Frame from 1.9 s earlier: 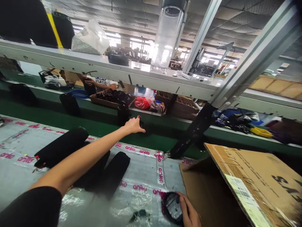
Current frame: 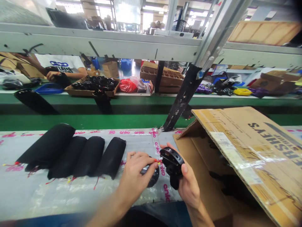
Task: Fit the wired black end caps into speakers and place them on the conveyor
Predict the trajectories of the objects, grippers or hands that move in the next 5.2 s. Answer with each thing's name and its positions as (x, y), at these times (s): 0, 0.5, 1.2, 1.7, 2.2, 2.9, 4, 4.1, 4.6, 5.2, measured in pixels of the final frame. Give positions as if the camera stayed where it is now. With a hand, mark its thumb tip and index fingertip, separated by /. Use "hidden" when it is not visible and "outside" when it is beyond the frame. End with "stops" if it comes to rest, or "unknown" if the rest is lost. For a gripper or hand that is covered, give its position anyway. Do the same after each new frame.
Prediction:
black fabric cylindrical speaker: (152, 174) (152, 174) (150, 176) (148, 173) (148, 173) (149, 174) (146, 181) stops
black end cap with strap: (172, 161) (170, 164) (163, 165) (163, 165) (163, 165) (164, 167) (147, 172) stops
left hand: (156, 162)/(158, 164) (157, 161)/(158, 163) (151, 163)/(153, 163) (148, 177)/(153, 180) (149, 171)/(151, 172) (148, 168)/(151, 169) (135, 165)/(148, 155) (135, 165)/(146, 156) (135, 160)/(143, 156) (136, 159)/(148, 155)
right hand: (183, 162)/(169, 146) (179, 169)/(166, 149) (167, 170)/(159, 150) (170, 168)/(160, 150) (168, 168)/(159, 151) (164, 174)/(162, 150) (160, 171)/(160, 157) (159, 171)/(159, 161) (157, 170)/(155, 164) (152, 188)/(157, 162)

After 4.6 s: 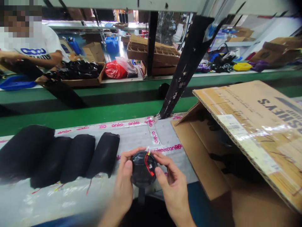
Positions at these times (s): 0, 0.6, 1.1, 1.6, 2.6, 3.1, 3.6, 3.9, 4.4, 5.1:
left hand: (128, 159)/(138, 152) (129, 158)/(144, 150) (130, 161)/(145, 153) (131, 161)/(146, 153) (149, 189)/(140, 150) (144, 176)/(142, 152) (144, 178)/(143, 154) (141, 173)/(143, 153) (141, 170)/(144, 152) (139, 168)/(144, 152)
right hand: (155, 167)/(153, 160) (152, 184)/(155, 158) (152, 186)/(153, 159) (152, 188)/(154, 157) (155, 174)/(155, 156) (152, 185)/(154, 156) (153, 186)/(152, 157) (153, 188)/(154, 156) (159, 189)/(148, 190) (158, 184)/(155, 190)

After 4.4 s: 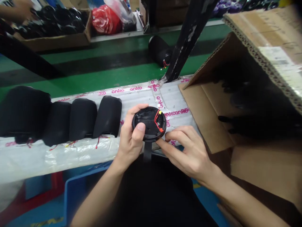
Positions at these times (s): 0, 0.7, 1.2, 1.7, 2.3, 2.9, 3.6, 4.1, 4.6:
left hand: (144, 121)/(147, 107) (143, 120)/(148, 106) (144, 122)/(147, 107) (147, 123)/(150, 107) (145, 123)/(148, 107) (150, 132)/(147, 109) (132, 122)/(141, 113) (147, 144)/(144, 109) (147, 145)/(146, 109)
right hand: (165, 140)/(153, 141) (163, 136)/(160, 142) (160, 141)/(158, 141) (160, 138)/(156, 140) (159, 139)/(154, 139) (165, 138)/(165, 122) (159, 132)/(160, 115) (160, 129)/(162, 113) (159, 131)/(159, 116)

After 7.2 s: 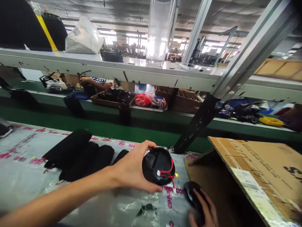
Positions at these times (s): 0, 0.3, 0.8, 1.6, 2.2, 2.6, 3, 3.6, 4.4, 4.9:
black fabric cylindrical speaker: (158, 166) (148, 188) (148, 193) (151, 185) (153, 182) (152, 183) (151, 183) (151, 186) (153, 196) (154, 196)
left hand: (159, 191)/(156, 149) (163, 217)/(145, 170) (133, 201)/(141, 197) (147, 195)/(148, 198) (151, 189)/(154, 188) (151, 186)/(154, 188) (152, 188)/(153, 191) (152, 195)/(155, 196) (149, 210)/(151, 211) (148, 210)/(149, 211)

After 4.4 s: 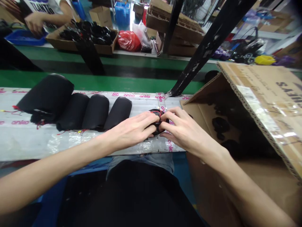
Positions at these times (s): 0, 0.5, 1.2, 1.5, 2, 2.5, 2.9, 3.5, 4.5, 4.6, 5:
black fabric cylindrical speaker: (156, 122) (157, 122) (157, 120) (158, 121) (159, 119) (161, 118) (158, 121) (158, 119) (156, 124) stops
black end cap with strap: (187, 117) (187, 117) (187, 117) (187, 117) (187, 121) (180, 125) (181, 125) hidden (185, 127) stops
left hand: (154, 131)/(155, 131) (153, 131)/(153, 132) (148, 124)/(151, 126) (150, 123)/(153, 128) (148, 118)/(149, 114) (168, 116)/(163, 113) (154, 111)/(153, 106) (162, 113)/(162, 109) (153, 112)/(152, 113) (153, 114)/(152, 112) (151, 111)/(148, 114)
right hand: (161, 131)/(161, 131) (163, 128)/(163, 133) (167, 127)/(163, 131) (168, 128)/(164, 131) (179, 126)/(188, 110) (174, 130)/(176, 116) (173, 126)/(172, 115) (165, 112)/(164, 114) (164, 112)/(160, 114) stops

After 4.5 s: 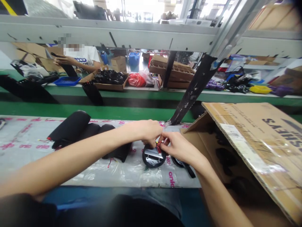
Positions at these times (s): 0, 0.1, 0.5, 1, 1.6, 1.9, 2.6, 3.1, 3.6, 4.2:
black end cap with strap: (180, 161) (180, 161) (180, 161) (180, 157) (179, 155) (179, 155) (175, 161) (182, 155) (177, 151) (176, 150)
left hand: (152, 144)/(151, 145) (152, 145)/(151, 144) (150, 143)/(148, 145) (148, 140)/(147, 145) (164, 148)/(162, 147) (162, 149)/(164, 149) (165, 151)/(164, 149) (164, 150)/(162, 149) (165, 150)/(165, 149) (166, 150)/(166, 150)
right hand: (162, 144)/(158, 146) (161, 144)/(157, 147) (162, 145)/(157, 147) (164, 148)/(161, 151) (174, 156)/(175, 142) (188, 152)/(173, 147) (172, 165)/(171, 148) (194, 156)/(174, 146) (181, 156)/(175, 141) (180, 155)/(174, 139)

